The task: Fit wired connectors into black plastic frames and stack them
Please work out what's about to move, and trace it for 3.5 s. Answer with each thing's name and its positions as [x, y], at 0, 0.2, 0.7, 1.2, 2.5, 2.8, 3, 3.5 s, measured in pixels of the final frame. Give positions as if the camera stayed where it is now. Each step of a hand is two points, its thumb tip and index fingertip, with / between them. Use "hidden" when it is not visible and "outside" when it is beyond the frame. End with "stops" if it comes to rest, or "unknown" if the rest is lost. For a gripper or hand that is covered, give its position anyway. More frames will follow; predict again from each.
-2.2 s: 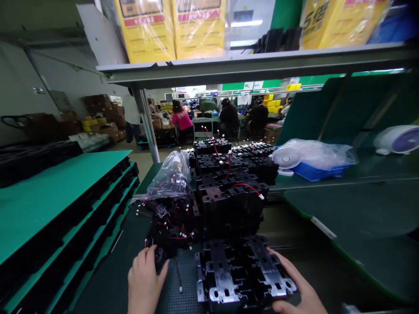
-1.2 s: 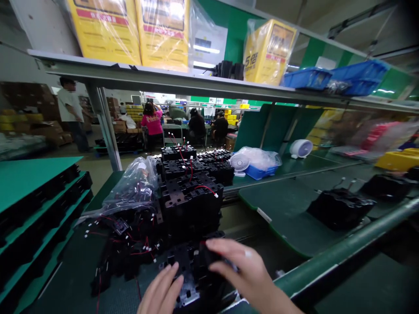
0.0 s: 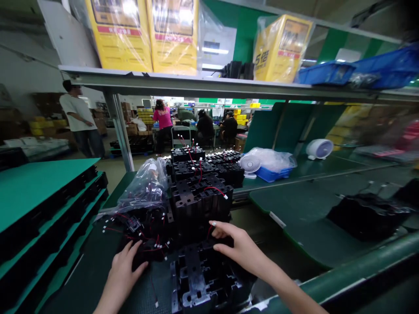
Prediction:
small black connector with red wire: [139, 258] [133, 254] [145, 268] [220, 250] stops
small black connector with red wire: hidden hidden hidden [121, 270] [115, 278] [134, 273] [151, 268] [232, 246]
left hand: [143, 255]/[140, 241] [141, 254]/[138, 252] [149, 280]/[139, 247] [198, 309]/[196, 284] [121, 282]/[112, 267] unknown
right hand: [216, 246]/[208, 223] [228, 244]/[220, 232] [212, 277]/[202, 265] [221, 257]/[218, 242] [229, 262]/[222, 258] [226, 282]/[215, 272] [203, 312]/[191, 297] [239, 264]/[235, 249]

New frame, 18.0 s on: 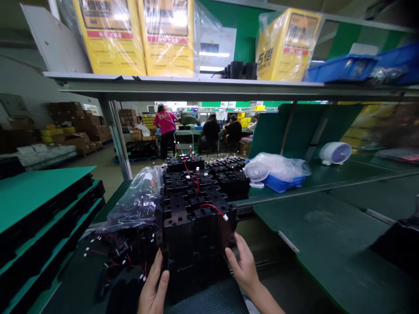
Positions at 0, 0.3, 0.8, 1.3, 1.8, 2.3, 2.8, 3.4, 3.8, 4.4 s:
left hand: [164, 272]/[161, 253] [165, 273]/[160, 254] [167, 275]/[160, 254] [168, 274]/[162, 254] [147, 265]/[145, 248] [111, 227]/[111, 219] [119, 222]/[119, 221] [122, 242]/[123, 240] [113, 262]/[114, 255] [115, 271]/[118, 263]
right hand: [229, 248]/[230, 232] [229, 249]/[232, 231] [229, 249]/[231, 232] [236, 245]/[230, 232] stops

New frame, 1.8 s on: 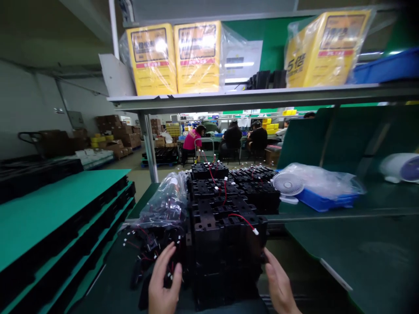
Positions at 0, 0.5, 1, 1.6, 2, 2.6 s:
left hand: [175, 265]/[173, 248] [142, 224]/[141, 217] [147, 220]/[147, 219] [150, 240]/[150, 238] [144, 257]/[144, 251] [146, 264]/[148, 258]

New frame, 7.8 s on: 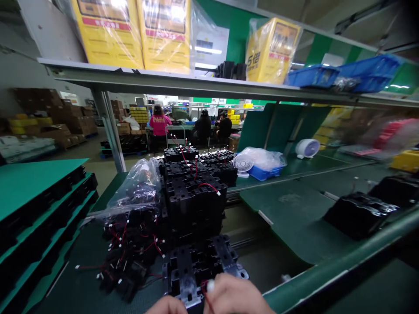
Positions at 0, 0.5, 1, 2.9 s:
black plastic frame: [202, 270] [202, 276] [192, 275] hidden
small black connector with red wire: [204, 301] [208, 236] [202, 244] [201, 245]
right hand: outside [207, 242]/[204, 231] [200, 251]/[198, 242] [214, 257]/[206, 245]

